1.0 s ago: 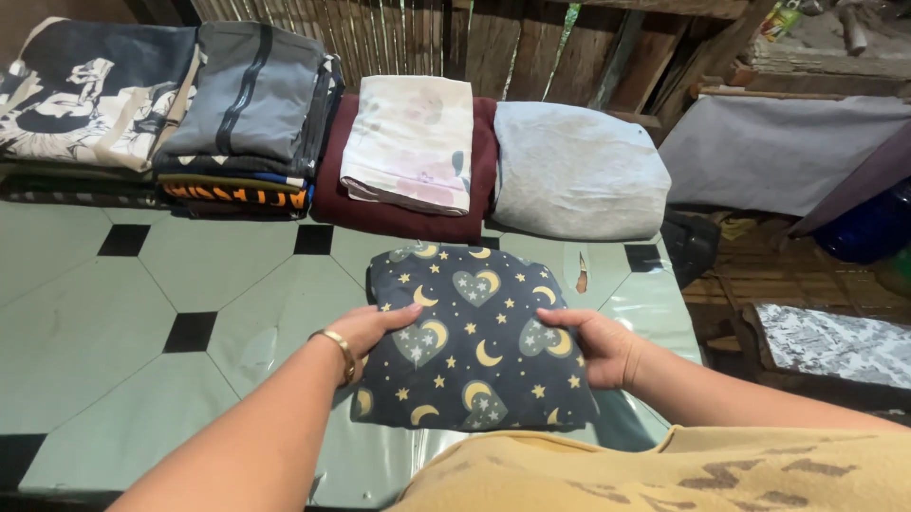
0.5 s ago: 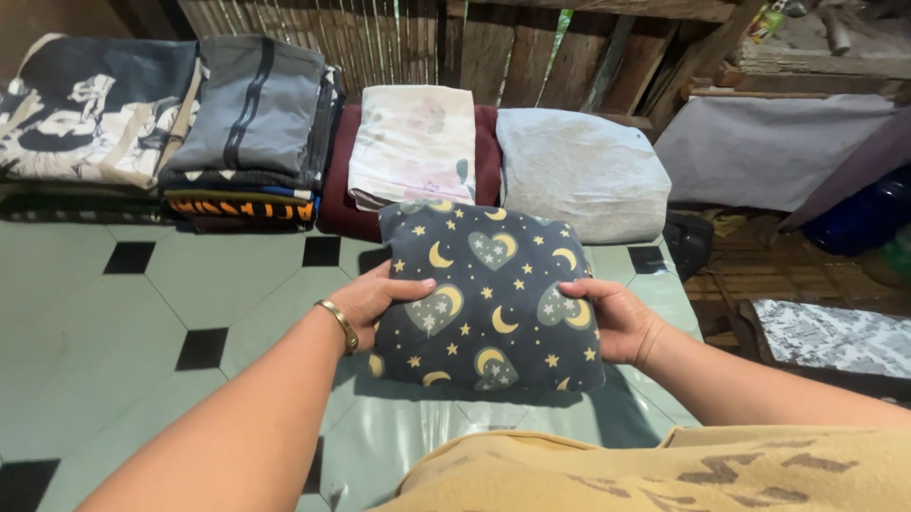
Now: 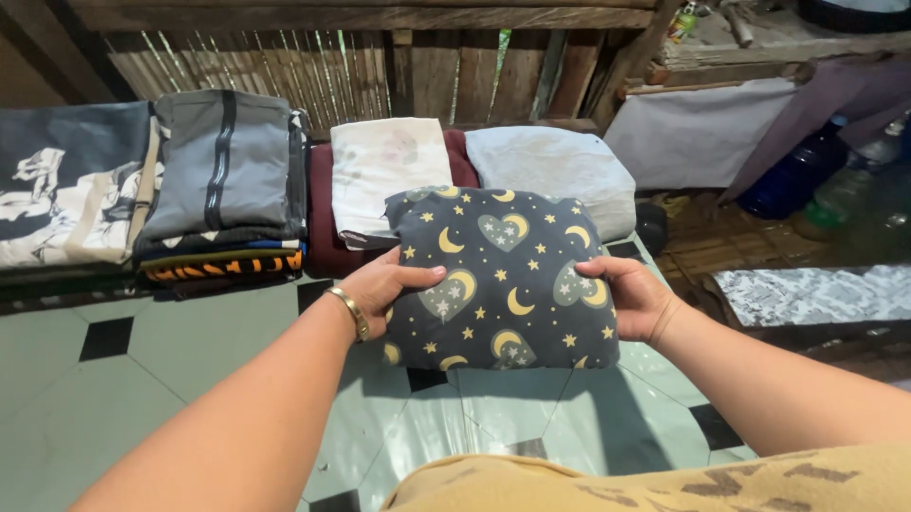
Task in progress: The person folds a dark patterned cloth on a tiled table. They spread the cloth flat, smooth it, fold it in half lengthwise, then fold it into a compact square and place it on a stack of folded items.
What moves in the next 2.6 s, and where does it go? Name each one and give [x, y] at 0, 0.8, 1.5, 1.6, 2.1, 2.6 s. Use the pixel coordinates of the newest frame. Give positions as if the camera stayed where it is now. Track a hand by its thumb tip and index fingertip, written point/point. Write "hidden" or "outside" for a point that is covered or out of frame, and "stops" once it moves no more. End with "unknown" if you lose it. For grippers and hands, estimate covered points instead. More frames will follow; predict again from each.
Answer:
dark folded cloth with moons, stars and hearts: [503, 279] [572, 201] [583, 149] [578, 135] [558, 150] [559, 154]
left hand: [443, 272]/[441, 253] [519, 195]/[512, 181] [533, 142]/[529, 126] [531, 132]/[524, 117] [519, 161]/[496, 161] [528, 155]/[518, 117]
right hand: [583, 266]/[557, 274] [648, 180]/[619, 188] [651, 132]/[623, 137] [644, 119]/[620, 127] [621, 150]/[619, 143] [593, 153]/[590, 117]

